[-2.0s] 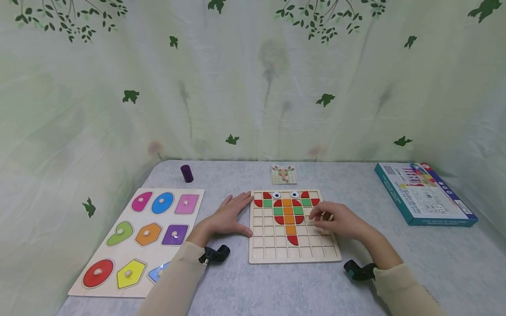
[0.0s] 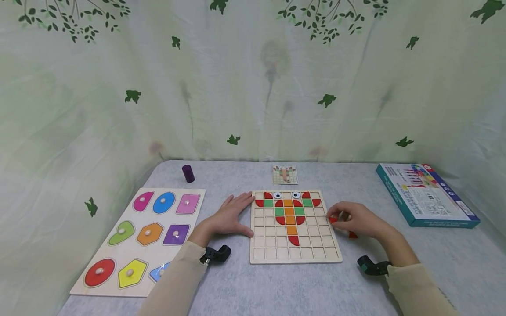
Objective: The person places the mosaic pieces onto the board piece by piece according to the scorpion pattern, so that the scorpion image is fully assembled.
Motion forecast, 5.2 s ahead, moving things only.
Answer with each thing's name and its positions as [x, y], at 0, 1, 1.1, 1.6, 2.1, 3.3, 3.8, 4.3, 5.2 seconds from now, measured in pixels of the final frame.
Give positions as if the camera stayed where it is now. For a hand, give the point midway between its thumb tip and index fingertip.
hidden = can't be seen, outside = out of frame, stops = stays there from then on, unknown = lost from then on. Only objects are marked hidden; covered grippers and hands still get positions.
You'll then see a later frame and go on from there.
red triangle mosaic piece: [333, 219] [310, 237] [308, 239] [305, 242] stops
red triangle mosaic piece: [353, 235] [353, 235] [353, 235] [353, 235] [353, 235] [353, 235] [350, 234] [344, 229] [323, 233]
right hand: [321, 222] [301, 237] [299, 239] [297, 243] [297, 242] [340, 234] [342, 233] [334, 229] [311, 233]

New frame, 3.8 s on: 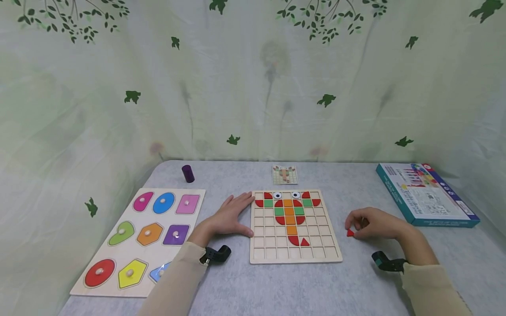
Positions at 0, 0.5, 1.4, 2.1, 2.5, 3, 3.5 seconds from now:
red triangle mosaic piece: [350, 233] [344, 229] [323, 233] [309, 245] [306, 249] [306, 251] hidden
right hand: [341, 233] [334, 229] [311, 233] [299, 244] [296, 249] [297, 249] unknown

